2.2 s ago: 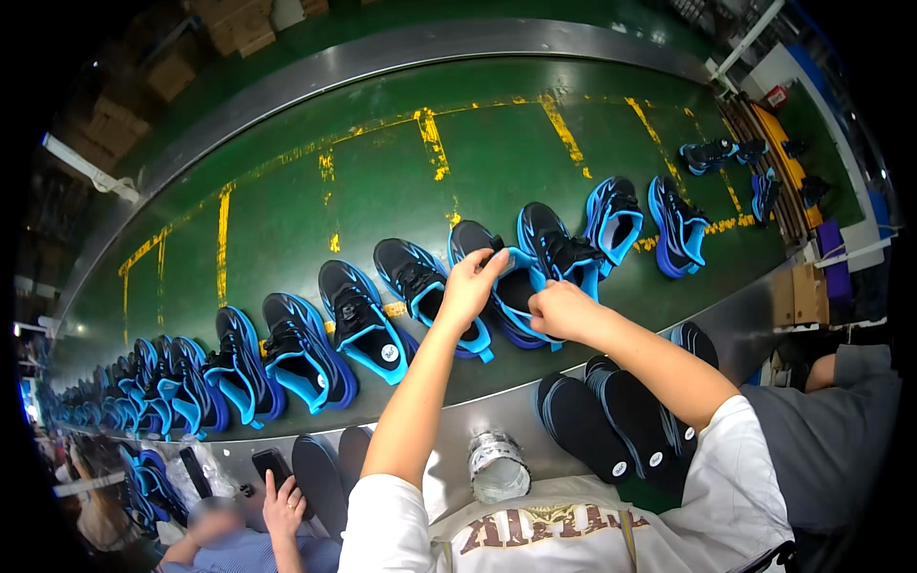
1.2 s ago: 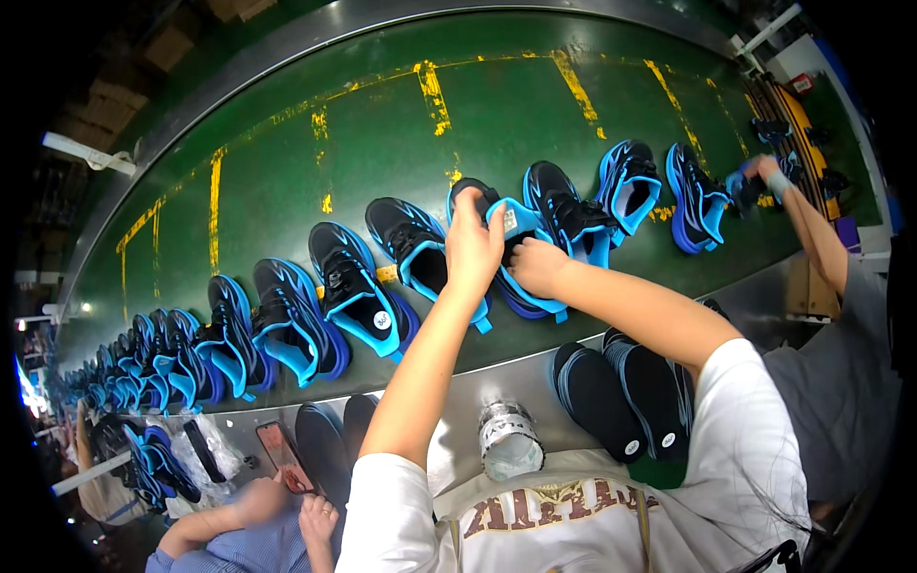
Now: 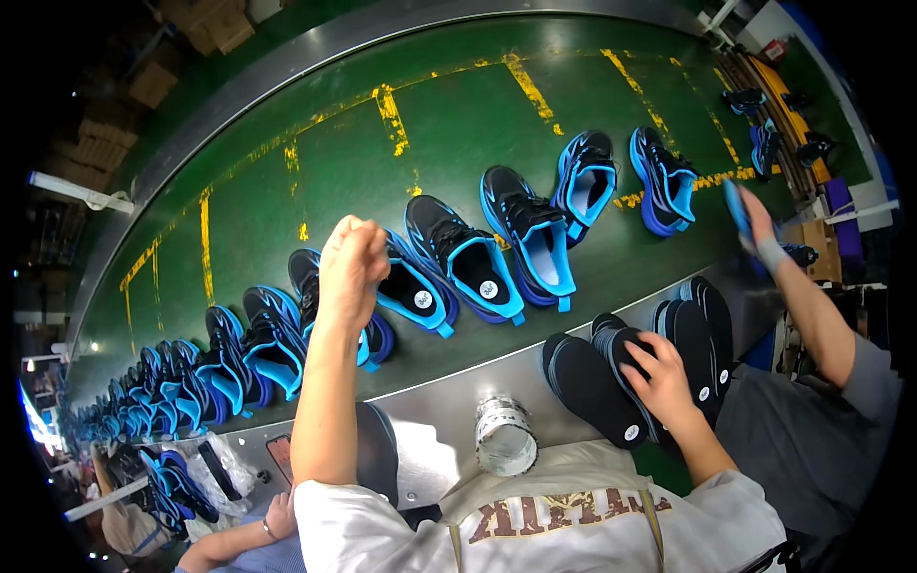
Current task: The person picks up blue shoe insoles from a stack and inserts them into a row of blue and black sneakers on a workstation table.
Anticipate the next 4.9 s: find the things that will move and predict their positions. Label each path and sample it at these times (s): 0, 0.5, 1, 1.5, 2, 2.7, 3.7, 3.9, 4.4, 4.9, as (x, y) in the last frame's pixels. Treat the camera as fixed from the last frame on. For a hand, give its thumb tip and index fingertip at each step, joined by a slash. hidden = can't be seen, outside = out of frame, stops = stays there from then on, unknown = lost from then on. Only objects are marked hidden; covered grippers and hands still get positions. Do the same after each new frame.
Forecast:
black and blue sneaker: (526, 235) (530, 243) (529, 248) (527, 248) (524, 246) (529, 252) (526, 249) (525, 250) (524, 254) (516, 248)
black and blue sneaker: (585, 183) (585, 183) (585, 183) (585, 183) (585, 183) (585, 183) (585, 183) (586, 180) (608, 190) (608, 190)
black insole with blue underside: (691, 348) (695, 350) (577, 286) (544, 253) (532, 250) (532, 255) (547, 263) stops
black insole with blue underside: (593, 388) (593, 388) (593, 388) (593, 388) (593, 388) (593, 388) (593, 388) (593, 388) (593, 388) (624, 354)
left hand: (368, 219)/(364, 243) (551, 225)/(533, 191) (537, 198)/(512, 217) (535, 200)/(512, 212) (535, 203)/(511, 224) (532, 206)/(507, 206) (514, 226)/(513, 205) (509, 225)/(505, 204) (520, 221)/(509, 221) (516, 193)/(510, 217)
right hand: (628, 371)/(631, 338) (670, 406)/(681, 375) (586, 281)/(586, 284) (561, 287)/(563, 274) (537, 268)/(539, 265) (545, 282)/(545, 277) (579, 305)/(576, 294) (573, 230)/(577, 215) (673, 336)/(674, 313) (660, 403)/(673, 380)

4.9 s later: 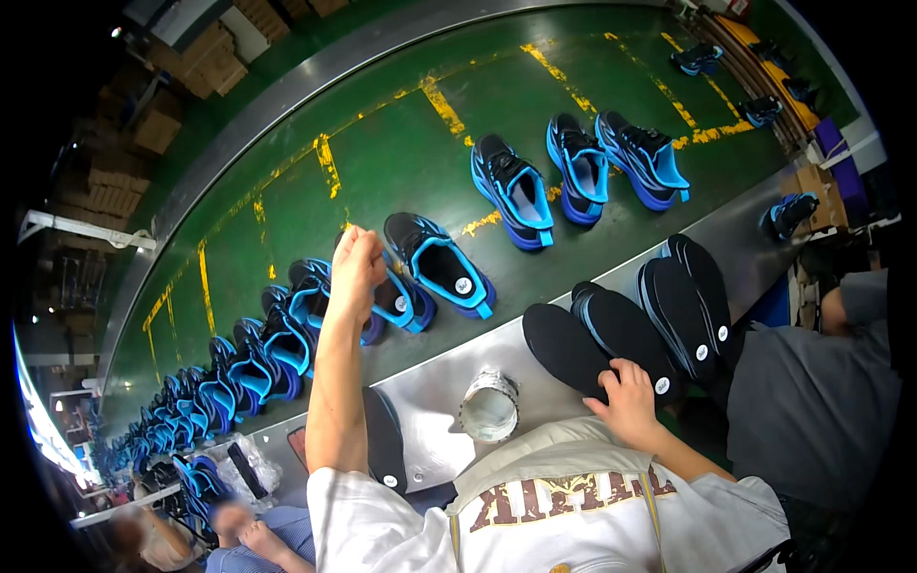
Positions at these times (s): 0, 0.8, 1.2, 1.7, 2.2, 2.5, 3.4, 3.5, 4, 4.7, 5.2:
black and blue sneaker: (513, 192) (510, 207) (511, 209) (515, 214) (513, 215) (514, 213) (512, 209) stops
black insole with blue underside: (573, 352) (570, 187) (523, 203) (520, 209) (522, 216) (523, 217) (524, 214) (525, 214) (533, 215) stops
black insole with blue underside: hidden hidden hidden hidden hidden hidden hidden hidden (712, 285) (712, 285) (701, 254)
left hand: (374, 226)/(371, 247) (514, 178)/(497, 184) (505, 174)/(495, 203) (509, 177)/(497, 203) (503, 180)/(495, 205) (506, 176)/(500, 196) (490, 180)/(474, 185) (496, 179)/(479, 172) (510, 218)/(507, 211) (502, 134)/(500, 147) (594, 158)/(577, 142)
right hand: (591, 404)/(603, 379) (593, 231)/(599, 231) (535, 234)/(534, 227) (546, 237)/(544, 235) (539, 241)/(533, 237) (539, 240)/(531, 234) (542, 253)/(547, 240) (541, 261)/(545, 240) (583, 281)/(572, 254) (682, 353)/(691, 309) (726, 283)/(726, 264)

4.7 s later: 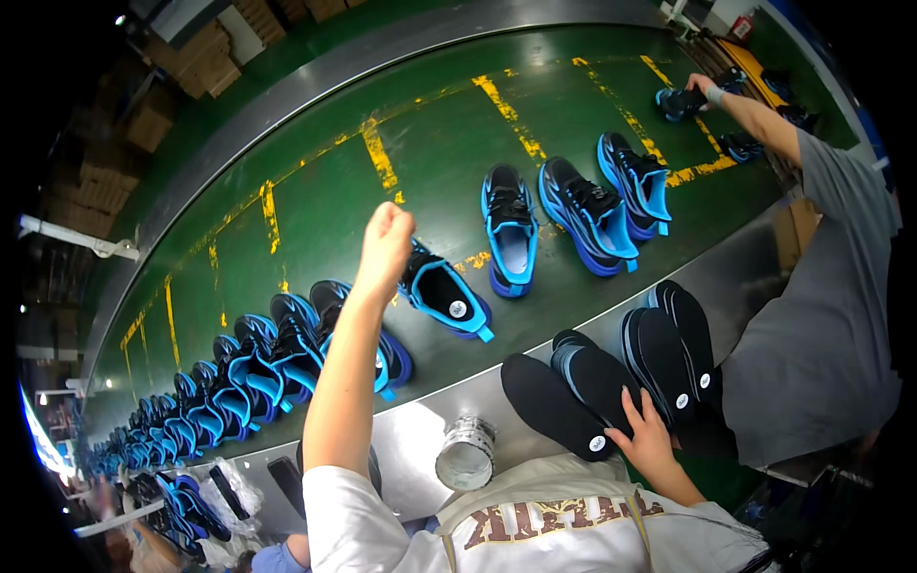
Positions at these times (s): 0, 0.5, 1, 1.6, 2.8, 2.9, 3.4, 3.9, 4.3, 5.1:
black and blue sneaker: (510, 229) (513, 234) (518, 250) (512, 254) (514, 257) (516, 257) (519, 250) (528, 250) (519, 240) (519, 240)
black insole with blue underside: (659, 361) (648, 328) (533, 262) (524, 261) (531, 273) (530, 267) hidden hidden hidden hidden
left hand: (411, 212)/(408, 226) (528, 223)/(514, 201) (517, 213)/(501, 240) (514, 216)/(509, 238) (512, 236)/(500, 219) (515, 232)/(499, 221) (545, 254)/(532, 228) (548, 257)/(538, 229) (542, 243)/(533, 214) (547, 235)/(533, 210)
right hand: (610, 435)/(626, 391) (664, 375)/(669, 352) (546, 280)/(550, 279) (540, 283)/(541, 279) (544, 313)/(560, 302) (537, 304)/(547, 294) (506, 275)/(497, 260) (513, 275)/(502, 260) (502, 258)/(491, 245) (503, 259)/(490, 249)

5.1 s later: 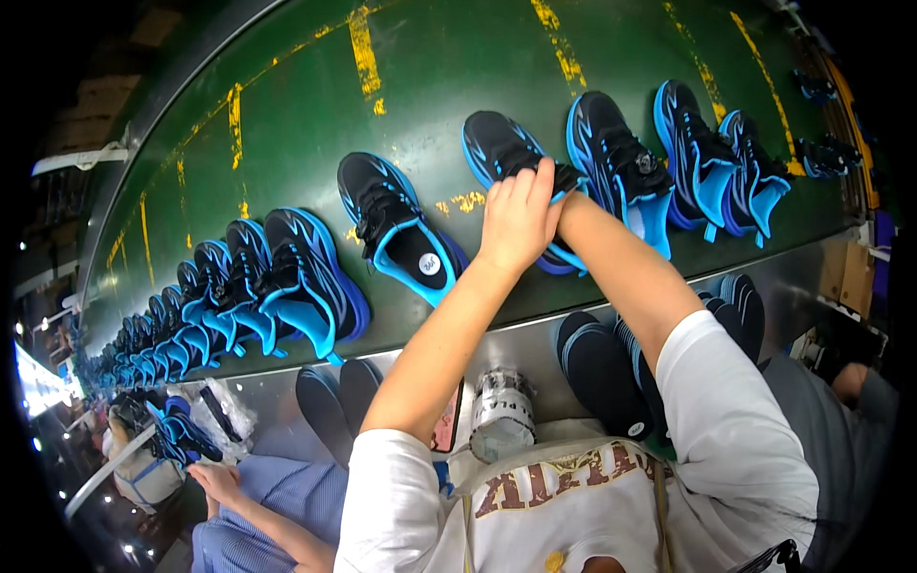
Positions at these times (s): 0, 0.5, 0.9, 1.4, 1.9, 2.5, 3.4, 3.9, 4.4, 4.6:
black insole with blue underside: hidden hidden hidden (546, 194) (551, 214) (551, 214) (565, 230) (564, 231) (554, 212) (554, 212)
black insole with blue underside: hidden (624, 373) (624, 373) (624, 373) (624, 373) (624, 373) hidden hidden hidden (654, 350)
left hand: (562, 196)/(549, 160) (551, 194)/(542, 157) (545, 181)/(524, 155) (540, 164)/(533, 149) (531, 193)/(519, 169) (542, 181)/(532, 182) (521, 241)/(515, 237) (525, 243)/(523, 243) (589, 269)/(580, 266) (640, 396)/(632, 388)
right hand: (500, 203)/(487, 186) (500, 201)/(483, 186) (555, 222)/(543, 209) (556, 224)/(556, 218) (588, 277)/(591, 263) (586, 279)/(593, 258) (587, 305)/(594, 270) (589, 304)/(594, 272) (619, 305)/(621, 275) (674, 349)/(686, 317)

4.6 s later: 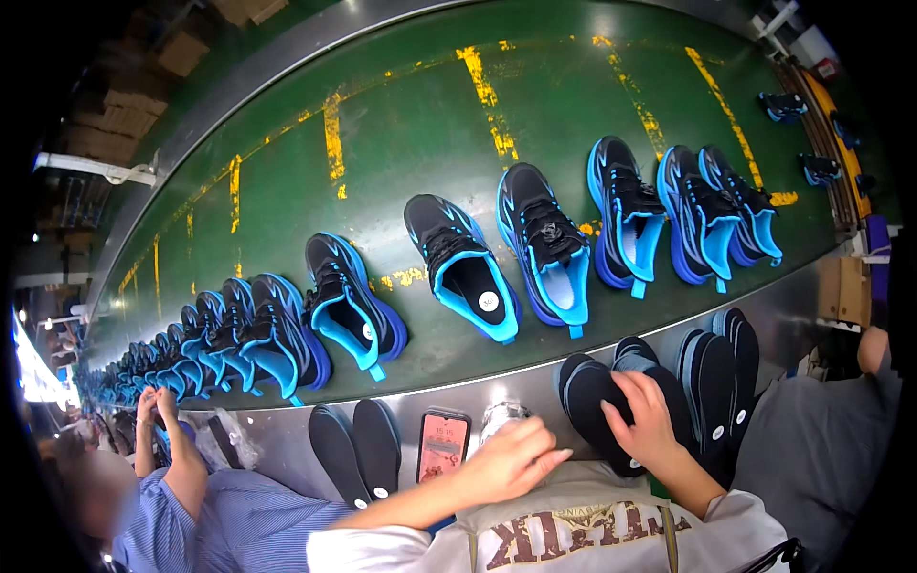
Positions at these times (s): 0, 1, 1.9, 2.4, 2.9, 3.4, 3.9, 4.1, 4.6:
black and blue sneaker: (545, 245) (545, 245) (557, 256) (560, 257) (555, 255) (556, 256) (555, 256) (559, 257) (564, 260)
black insole with blue underside: (599, 410) (630, 406) (572, 266) (576, 266) (568, 261) (568, 258) (564, 261) (571, 263) (593, 277)
left hand: (556, 453)/(546, 445) (565, 452)/(570, 422) (541, 215)/(532, 227) (549, 225)/(542, 233) (546, 226)/(539, 244) (545, 225)/(537, 234) (547, 226)/(533, 214) (549, 228)/(540, 205) (565, 267)/(563, 241)
right hand: (605, 408)/(613, 375) (646, 461)/(667, 424) (589, 294)/(588, 287) (597, 301)/(597, 290) (574, 284)/(576, 281) (567, 276)/(566, 270) (573, 283)/(576, 279) (581, 300)/(587, 295) (614, 346)/(616, 332)

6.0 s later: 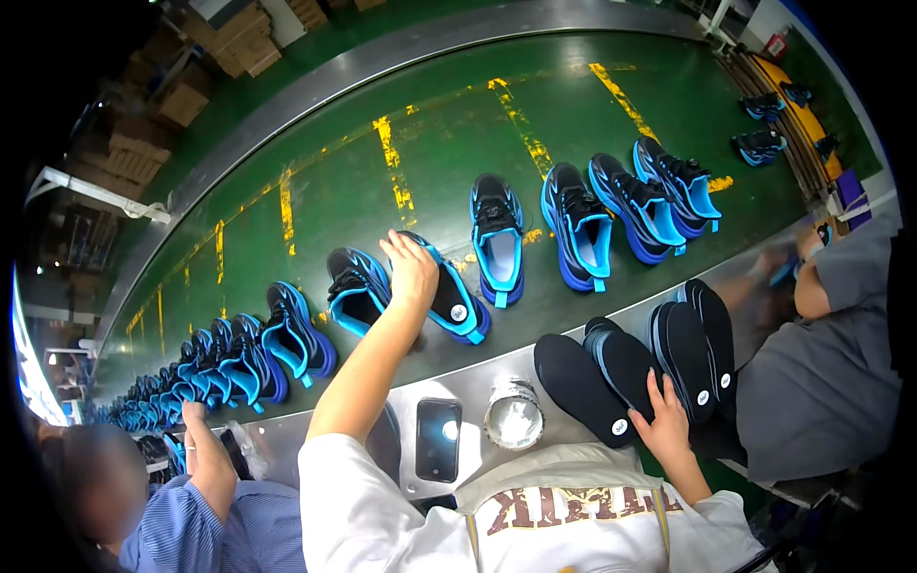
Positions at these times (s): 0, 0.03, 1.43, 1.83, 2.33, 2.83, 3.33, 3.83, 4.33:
black and blue sneaker: (497, 238) (497, 238) (512, 255) (517, 258) (516, 259) (516, 263) (519, 259) (522, 271) (515, 242)
black insole with blue underside: (683, 358) (683, 358) (523, 263) (532, 267) (525, 273) (525, 278) (535, 273) (547, 289) (547, 289)
left hand: (421, 264)/(408, 244) (422, 263)/(408, 243) (506, 227)/(491, 245) (509, 230)/(498, 252) (504, 237)/(500, 257) (502, 239)/(487, 231) (518, 259)/(503, 237) (524, 289)/(521, 276) (424, 190)/(420, 195)
right hand: (634, 416)/(654, 372) (635, 417)/(655, 372) (533, 283)/(534, 273) (557, 292)/(555, 286) (536, 289)/(534, 281) (546, 297)/(546, 293) (549, 318)/(570, 313) (583, 342)/(587, 331) (622, 353)/(622, 324)

